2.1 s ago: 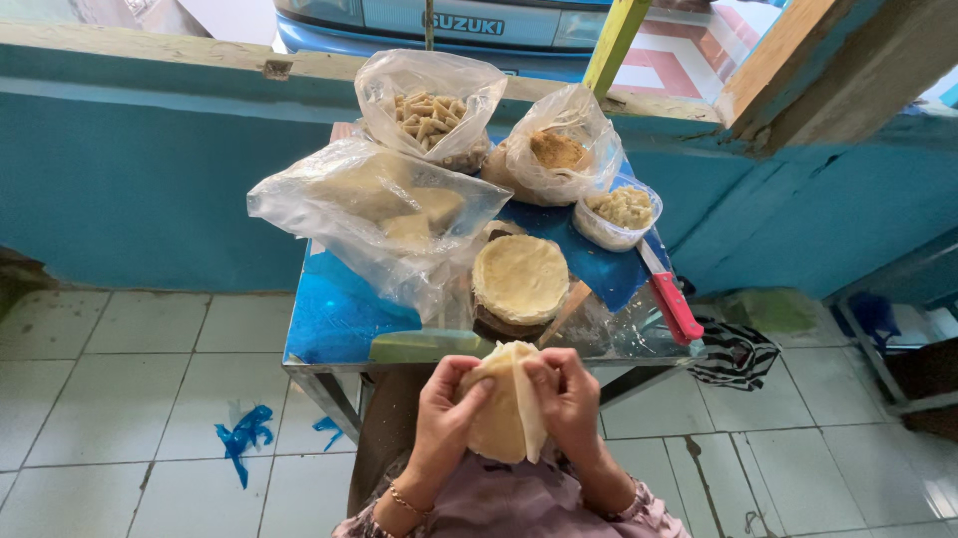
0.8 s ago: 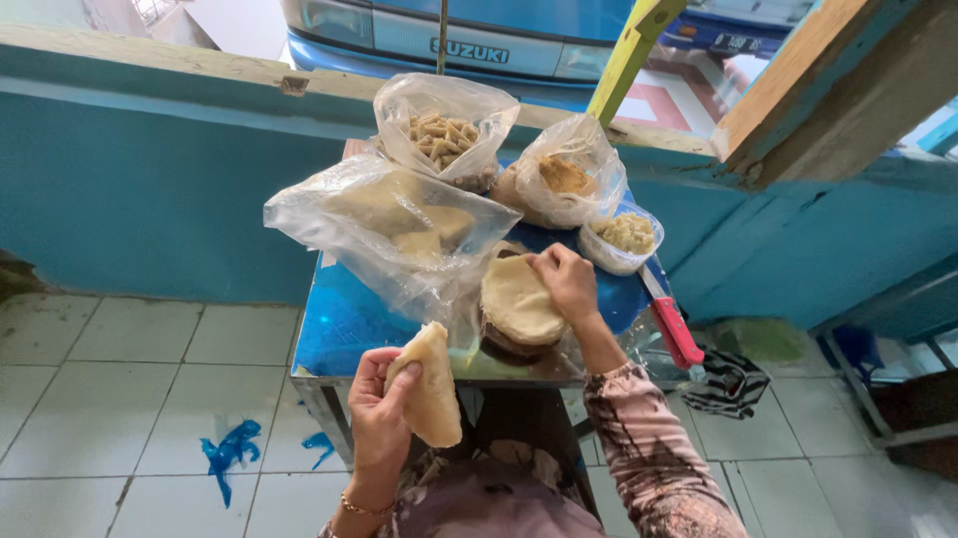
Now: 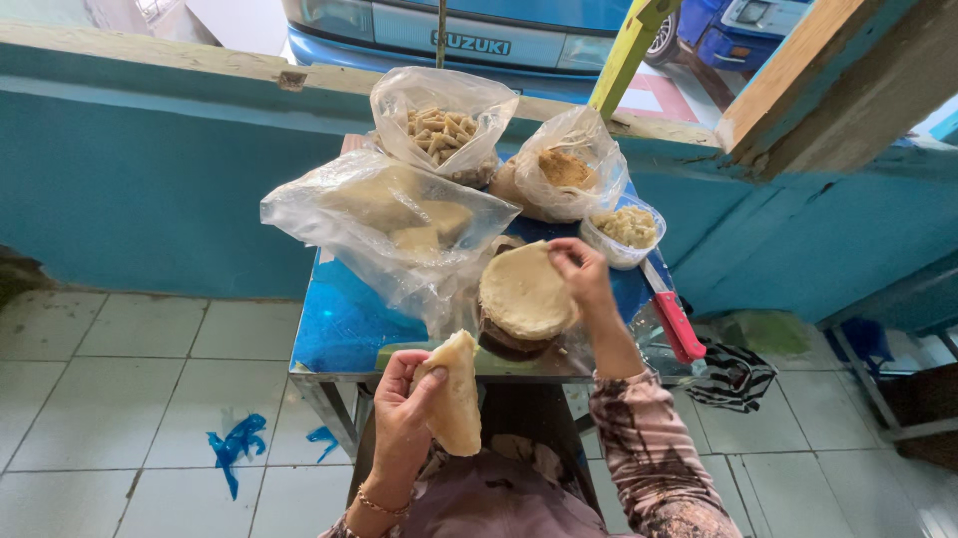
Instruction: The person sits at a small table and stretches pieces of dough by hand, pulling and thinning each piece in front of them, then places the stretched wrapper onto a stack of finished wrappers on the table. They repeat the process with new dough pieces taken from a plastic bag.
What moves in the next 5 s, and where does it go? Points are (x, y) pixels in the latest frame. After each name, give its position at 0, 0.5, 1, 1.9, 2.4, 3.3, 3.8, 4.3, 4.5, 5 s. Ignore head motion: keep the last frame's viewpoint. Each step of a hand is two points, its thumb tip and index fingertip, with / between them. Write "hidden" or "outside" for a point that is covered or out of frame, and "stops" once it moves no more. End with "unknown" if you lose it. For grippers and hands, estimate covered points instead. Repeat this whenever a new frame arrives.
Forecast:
thin bunch of round dough wrappers: (454, 395) (454, 394) (452, 395) (500, 407) (515, 406) (498, 393) (489, 410) (503, 417) (505, 406) (478, 385)
single thin dough wrapper: hidden hidden hidden hidden hidden hidden hidden hidden (525, 402) (541, 369)
left hand: (438, 372)/(434, 360) (438, 370)/(434, 359) (441, 371)/(436, 360) (460, 378)/(474, 364) (484, 388)/(490, 387) (494, 393)/(498, 390) (493, 392)/(483, 371) (508, 404)/(502, 391) (494, 397)/(488, 387) (456, 379)/(451, 362)
right hand: (551, 246)/(549, 238) (518, 305)/(509, 293) (506, 322)/(507, 304) (536, 363)/(523, 355) (530, 353)/(534, 342) (523, 394)/(521, 388) (515, 412)/(512, 410) (503, 396)/(516, 383) (524, 378)/(538, 382) (563, 345)/(561, 345)

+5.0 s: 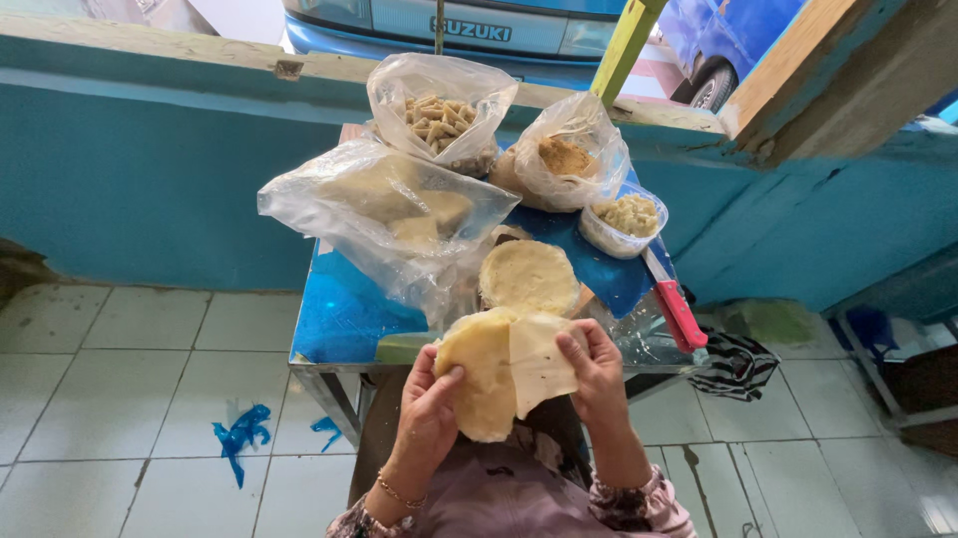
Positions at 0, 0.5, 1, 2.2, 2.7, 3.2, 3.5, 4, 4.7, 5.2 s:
thin bunch of round dough wrappers: (479, 375) (409, 377) (427, 379) (433, 384) (448, 390) (493, 382) (509, 366) (523, 381) (550, 370) (598, 340)
single thin dough wrapper: (542, 359) (573, 283) (528, 283) stops
crumpled thin dough wrapper: hidden hidden hidden hidden hidden hidden hidden hidden (506, 374) (490, 354)
left hand: (456, 369)/(451, 352) (389, 349)/(380, 331) (405, 355)/(396, 338) (416, 353)/(410, 338) (433, 358)/(429, 341) (461, 362)/(483, 344) (493, 367)/(498, 335) (523, 368)/(513, 357) (484, 357)/(479, 356) (449, 323)/(452, 323)
right hand: (564, 335)/(562, 335) (577, 258)/(572, 249) (554, 253)/(560, 252) (536, 323)/(526, 305) (542, 328)/(554, 302) (507, 385)/(516, 347) (533, 368)/(525, 337) (548, 365)/(530, 348) (593, 351)/(570, 337) (654, 328)/(635, 313)

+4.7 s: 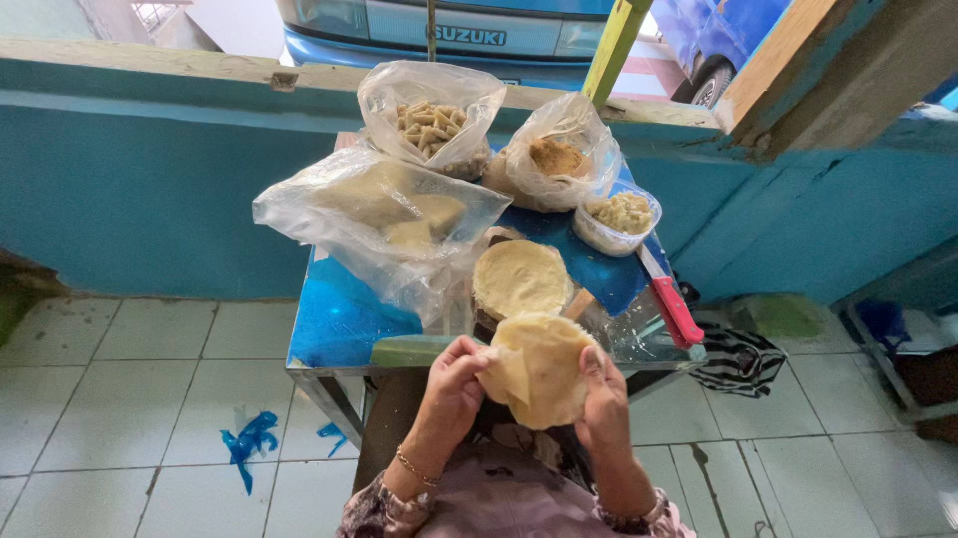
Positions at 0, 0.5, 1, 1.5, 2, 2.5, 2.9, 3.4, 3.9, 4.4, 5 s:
thin bunch of round dough wrappers: (546, 369) (596, 339) (608, 307) stops
crumpled thin dough wrapper: (504, 375) (489, 355) (507, 348) (514, 348) (531, 377) (523, 373) (523, 373) (518, 374) (523, 387) stops
left hand: (482, 358)/(477, 357) (447, 326)/(451, 325) (493, 326)/(495, 328) (481, 325)/(477, 322) (522, 386)/(552, 419) (511, 383)/(526, 370) (503, 384)/(521, 364) (519, 402)/(532, 374) (520, 411)/(535, 381) (521, 411)/(532, 390) (521, 416)/(532, 395)
right hand: (592, 350)/(569, 337) (652, 325)/(633, 311) (543, 345)/(527, 327) (535, 349)/(546, 340) (540, 368)/(541, 364) (530, 418)/(533, 403) (524, 406)/(530, 377) (527, 396)/(531, 382) (534, 383)/(539, 374) stops

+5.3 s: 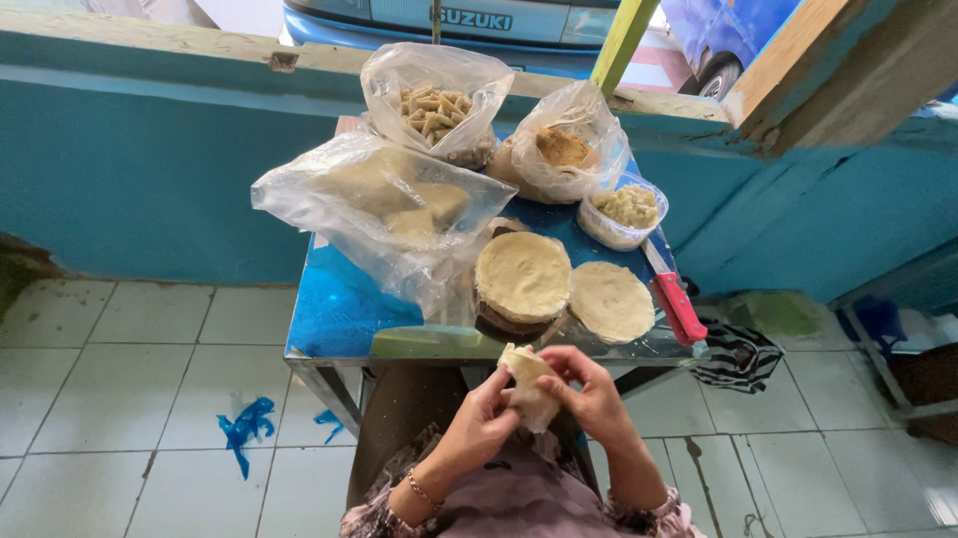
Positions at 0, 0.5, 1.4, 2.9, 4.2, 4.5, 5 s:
crumpled thin dough wrapper: (528, 384) (545, 394) (525, 390) (521, 393) (523, 398) (526, 396) (530, 394)
left hand: (519, 413)/(532, 367) (521, 399)/(530, 393) (519, 397)/(528, 390) (518, 402)/(519, 398) (519, 401)/(523, 395) (518, 408)/(520, 403) (512, 394)/(504, 383)
right hand: (544, 377)/(542, 358) (554, 368)/(551, 363) (535, 393)/(541, 380) (534, 393)/(537, 384) (541, 388)/(539, 381) (546, 383)/(530, 366) (551, 382)/(549, 377)

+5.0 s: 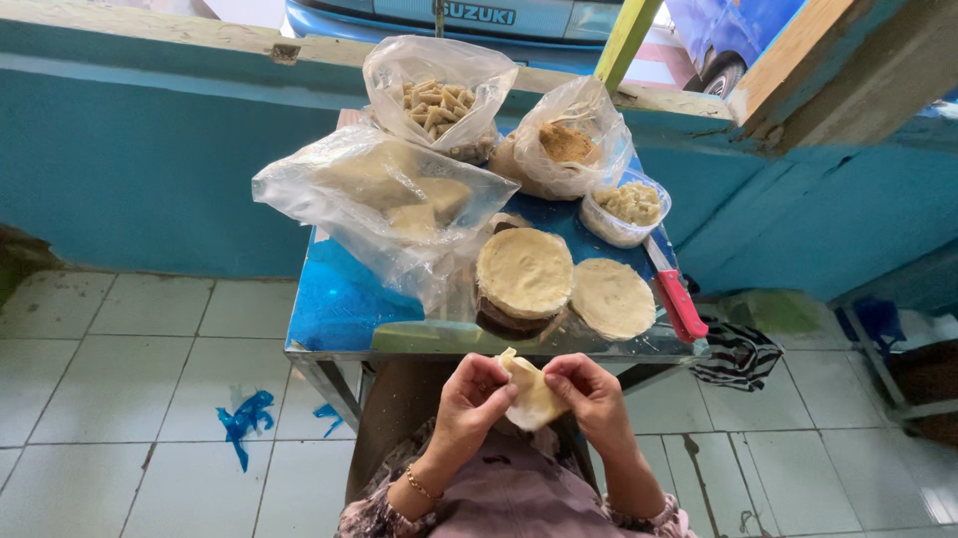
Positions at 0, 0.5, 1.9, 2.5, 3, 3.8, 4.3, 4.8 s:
crumpled thin dough wrapper: (530, 390) (519, 374) (527, 386) (530, 404) (519, 398) (531, 377) (516, 376) (518, 383)
left hand: (512, 390)/(504, 379) (517, 389)/(505, 347) (508, 373)/(520, 388) (524, 388)/(530, 387) (495, 370)/(500, 371) (524, 393)/(532, 392) (520, 391)/(527, 388) (506, 390)/(517, 378)
right hand: (551, 379)/(549, 374) (514, 387)/(529, 369) (539, 395)/(536, 388) (538, 393)/(544, 381) (538, 397)/(527, 387) (549, 374)/(562, 363) (543, 396)/(543, 386) (565, 384)/(566, 380)

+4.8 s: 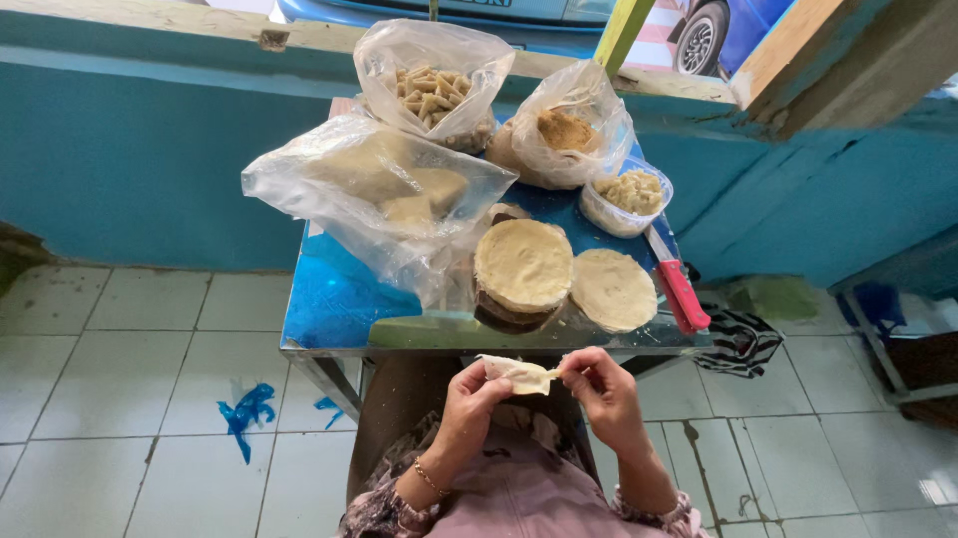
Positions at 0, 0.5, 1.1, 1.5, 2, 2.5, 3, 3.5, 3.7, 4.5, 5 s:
crumpled thin dough wrapper: (518, 375) (517, 382) (514, 383) (508, 392) (515, 393) (504, 385) (507, 392) (511, 396) (510, 388) (520, 386) (530, 394)
left hand: (506, 382)/(517, 369) (512, 392)/(507, 391) (522, 387)/(521, 380) (520, 400)/(507, 389) (508, 399)/(496, 397) (503, 378)/(492, 381) (510, 391)/(487, 386) (501, 384)/(495, 377) (502, 380)/(497, 375) (508, 369)/(508, 370) (516, 373)/(518, 382)
right hand: (565, 376)/(566, 371) (532, 389)/(542, 384) (540, 380)/(539, 369) (524, 400)/(526, 389) (534, 388)/(536, 375) (532, 388)/(527, 386) (528, 386)/(531, 383) (537, 380)/(541, 373) (532, 374)/(530, 366) (540, 374)/(537, 372) (552, 363)/(542, 360)

